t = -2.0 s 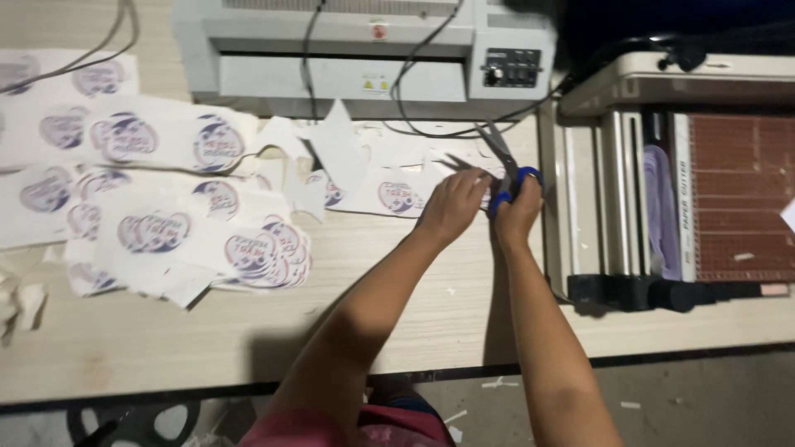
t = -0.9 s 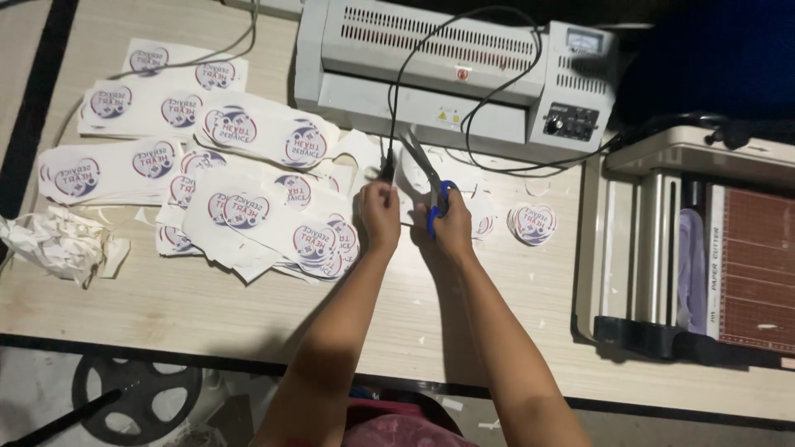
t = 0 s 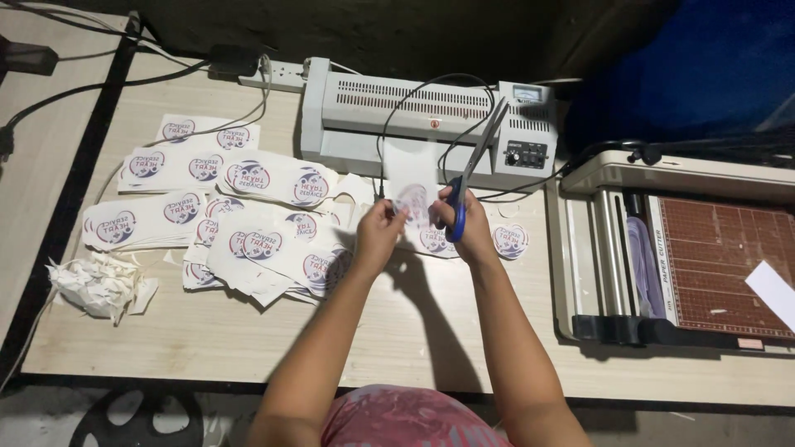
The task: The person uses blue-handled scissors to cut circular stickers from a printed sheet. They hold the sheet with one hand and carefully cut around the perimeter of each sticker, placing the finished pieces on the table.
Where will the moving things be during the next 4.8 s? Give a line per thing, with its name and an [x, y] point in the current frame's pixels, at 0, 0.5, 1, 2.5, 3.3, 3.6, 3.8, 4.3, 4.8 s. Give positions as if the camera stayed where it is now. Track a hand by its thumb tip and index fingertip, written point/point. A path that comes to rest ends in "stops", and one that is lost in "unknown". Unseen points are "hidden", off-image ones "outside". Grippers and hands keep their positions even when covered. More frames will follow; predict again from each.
blue-handled scissors: [465, 184] [423, 231] [432, 229] [424, 230] [435, 227] [436, 228] [432, 230] [434, 230] [436, 236]
heart-logo sticker piece: [412, 196] [387, 174] [395, 180] [400, 182] [401, 186] [396, 189] [397, 191] [394, 194] [393, 210]
left hand: [406, 211]/[404, 214] [386, 185]/[384, 194] [390, 189]/[386, 200] [391, 190]/[392, 196] [386, 186]/[388, 187] [378, 183]/[380, 185] [384, 186]/[383, 188] [380, 187]/[385, 188] [386, 194]/[388, 196]
right hand: [435, 205]/[440, 199] [425, 260]/[404, 243] [433, 257]/[416, 242] [430, 259]/[417, 253] [429, 257]/[429, 247] [424, 262]/[436, 250] [427, 263]/[428, 250] [428, 266]/[435, 252] [435, 273]/[440, 259]

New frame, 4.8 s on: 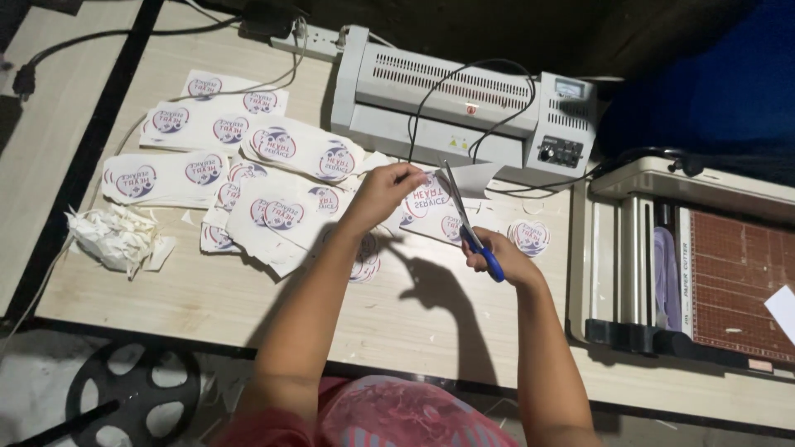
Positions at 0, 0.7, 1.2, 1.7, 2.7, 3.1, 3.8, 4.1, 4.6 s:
blue-handled scissors: [467, 227] [467, 234] [464, 237] [468, 236] [478, 198] [447, 211] [428, 226] [440, 231] [452, 239]
heart-logo sticker piece: [427, 196] [427, 188] [420, 193] [426, 193] [434, 207] [415, 191] [403, 186] [404, 188] [415, 192]
left hand: [423, 179]/[424, 182] [425, 195]/[427, 197] [418, 200]/[416, 202] [423, 196]/[420, 197] [428, 203]/[424, 195] [416, 191]/[419, 184] [406, 187]/[409, 180] [408, 186]/[413, 181] [417, 192]/[423, 182]
right hand: [463, 265]/[467, 251] [464, 263]/[459, 256] [462, 270]/[461, 260] [463, 268]/[463, 258] [443, 215]/[454, 211] [433, 230]/[431, 228] [422, 255]/[419, 252] [427, 260]/[434, 255] [438, 268]/[450, 265]

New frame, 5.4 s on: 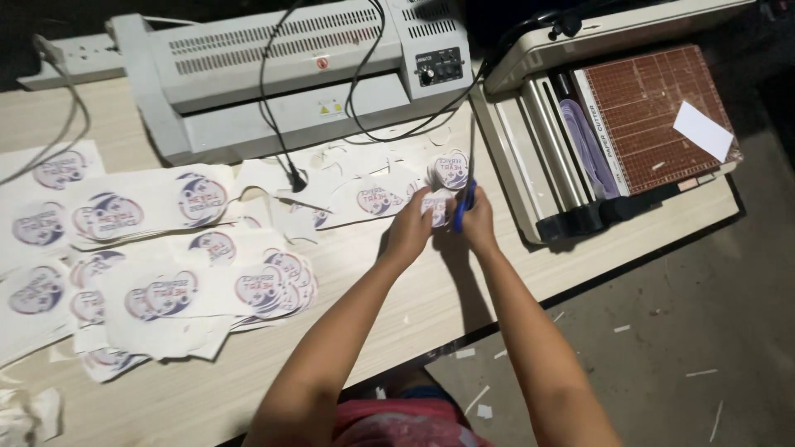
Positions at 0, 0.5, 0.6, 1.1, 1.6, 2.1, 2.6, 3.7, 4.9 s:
blue-handled scissors: [468, 186] [480, 144] [478, 142] [473, 149] [397, 190] [349, 213] [356, 203] [393, 192] [351, 219]
heart-logo sticker piece: [437, 207] [460, 169] [461, 169] [452, 166] [441, 174] stops
heart-logo sticker strip: [366, 201] [366, 201] [366, 201] [366, 201] [366, 201] [366, 201] [314, 205] [325, 193] [315, 148]
left hand: [431, 210]/[428, 190] [467, 184]/[457, 153] [471, 194]/[461, 152] [462, 193]/[456, 159] [362, 216]/[357, 204] [303, 217]/[281, 205] [300, 222]/[285, 207] [290, 208]/[288, 205] [284, 172]/[280, 159]
right hand: [448, 198]/[457, 197] [473, 160]/[482, 153] [470, 159]/[480, 150] [470, 163]/[477, 154] [398, 197]/[398, 190] [358, 221]/[356, 201] [373, 220]/[370, 205] [375, 212]/[380, 199] [354, 261]/[349, 246]

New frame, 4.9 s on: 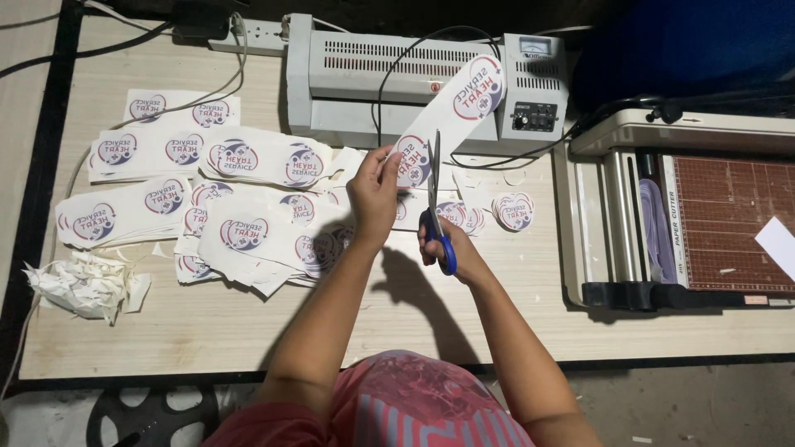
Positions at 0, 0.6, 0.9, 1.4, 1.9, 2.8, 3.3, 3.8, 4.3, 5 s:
blue-handled scissors: [434, 214] [439, 215] [442, 218] [447, 220] [448, 210] [447, 217] [447, 218] [440, 213] [441, 209] [478, 200]
heart-logo sticker strip: [420, 151] [422, 168] [415, 170] [415, 174] [420, 167] [413, 162] [415, 169] [421, 172] [417, 172] [431, 194]
heart-logo sticker piece: [475, 91] [494, 130] [493, 153] [489, 181] [403, 178] stops
left hand: [398, 157]/[397, 148] [408, 159]/[408, 152] [405, 154]/[404, 146] [411, 157]/[406, 144] [422, 175]/[423, 175] [402, 163]/[404, 169] [403, 161]/[402, 172] [410, 167]/[409, 178] [408, 170]/[401, 184] [431, 205]/[430, 198]
right hand: [427, 247]/[422, 238] [438, 248]/[426, 235] [430, 250]/[432, 239] [438, 250]/[436, 239] [447, 247]/[435, 230] [446, 254]/[441, 241] [457, 259]/[447, 245] [456, 248]/[431, 242] [447, 245]/[435, 239] [453, 208]/[462, 203]

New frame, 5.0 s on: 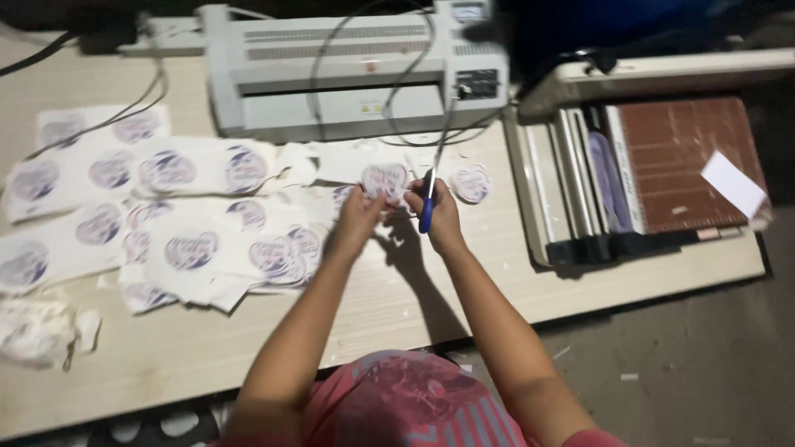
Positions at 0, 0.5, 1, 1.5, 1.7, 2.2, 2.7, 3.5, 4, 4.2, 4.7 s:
blue-handled scissors: [431, 184] [508, 184] [505, 168] [511, 174] [476, 182] [402, 194] [391, 203] [387, 197] [399, 185] [411, 162] [403, 138]
heart-logo sticker strip: [385, 183] [484, 197] [487, 190] [470, 187] stops
heart-logo sticker piece: [354, 161] [354, 161] [354, 161] [354, 161] [354, 161] [354, 161] [354, 161] [354, 161] [322, 187] [340, 157] [370, 269]
left hand: [385, 194]/[384, 186] [485, 215]/[479, 180] [489, 209]/[492, 169] [444, 217]/[431, 194] [391, 228]/[374, 210] [383, 226]/[370, 209] [352, 207]/[348, 197] [365, 231]/[357, 208] [360, 215]/[354, 196] [356, 174]/[357, 162] [361, 172]/[358, 163]
right hand: [407, 195]/[416, 188] [492, 193]/[499, 195] [499, 186]/[505, 178] [496, 181]/[507, 178] [476, 196]/[476, 179] [403, 215]/[407, 201] [397, 217]/[404, 202] [394, 215]/[400, 197] [397, 203]/[403, 188] [392, 165]/[396, 158] [402, 174]/[397, 160]

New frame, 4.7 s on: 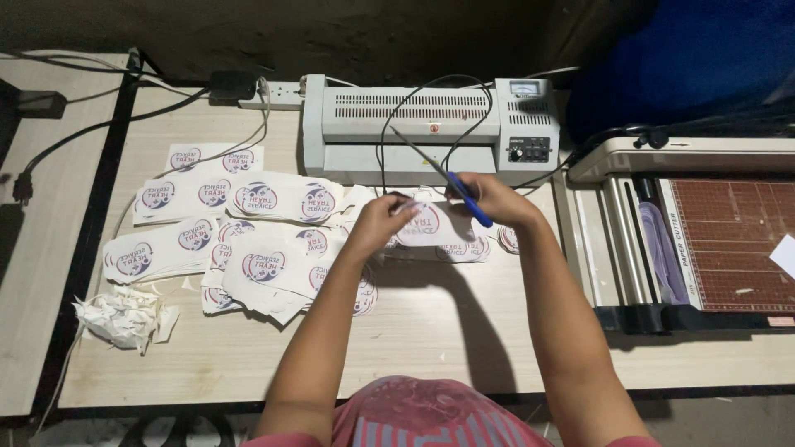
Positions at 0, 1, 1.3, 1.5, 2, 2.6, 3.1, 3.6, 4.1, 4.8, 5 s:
blue-handled scissors: [453, 183] [419, 243] [418, 242] [421, 241] [420, 244] [420, 239] [436, 234] stops
heart-logo sticker piece: [425, 222] [399, 179] [399, 179] [397, 178] [411, 182] [414, 186] [415, 193] [406, 202] [397, 205] [402, 199] [403, 196]
left hand: [415, 208]/[413, 202] [382, 186]/[383, 189] [382, 187]/[383, 189] [380, 185]/[382, 189] [398, 192]/[400, 198] [403, 196]/[404, 201] [400, 195]/[404, 197] [394, 195]/[396, 197] [380, 190]/[380, 187] [387, 190]/[378, 172] [393, 201]/[390, 196]
right hand: [450, 212]/[447, 200] [427, 275]/[402, 263] [426, 276]/[409, 266] [424, 275]/[419, 266] [433, 266]/[408, 264] [427, 262]/[407, 260] [428, 264]/[427, 257] [434, 267]/[436, 259] [434, 280]/[442, 267] [433, 272]/[440, 263] [432, 269]/[440, 261]

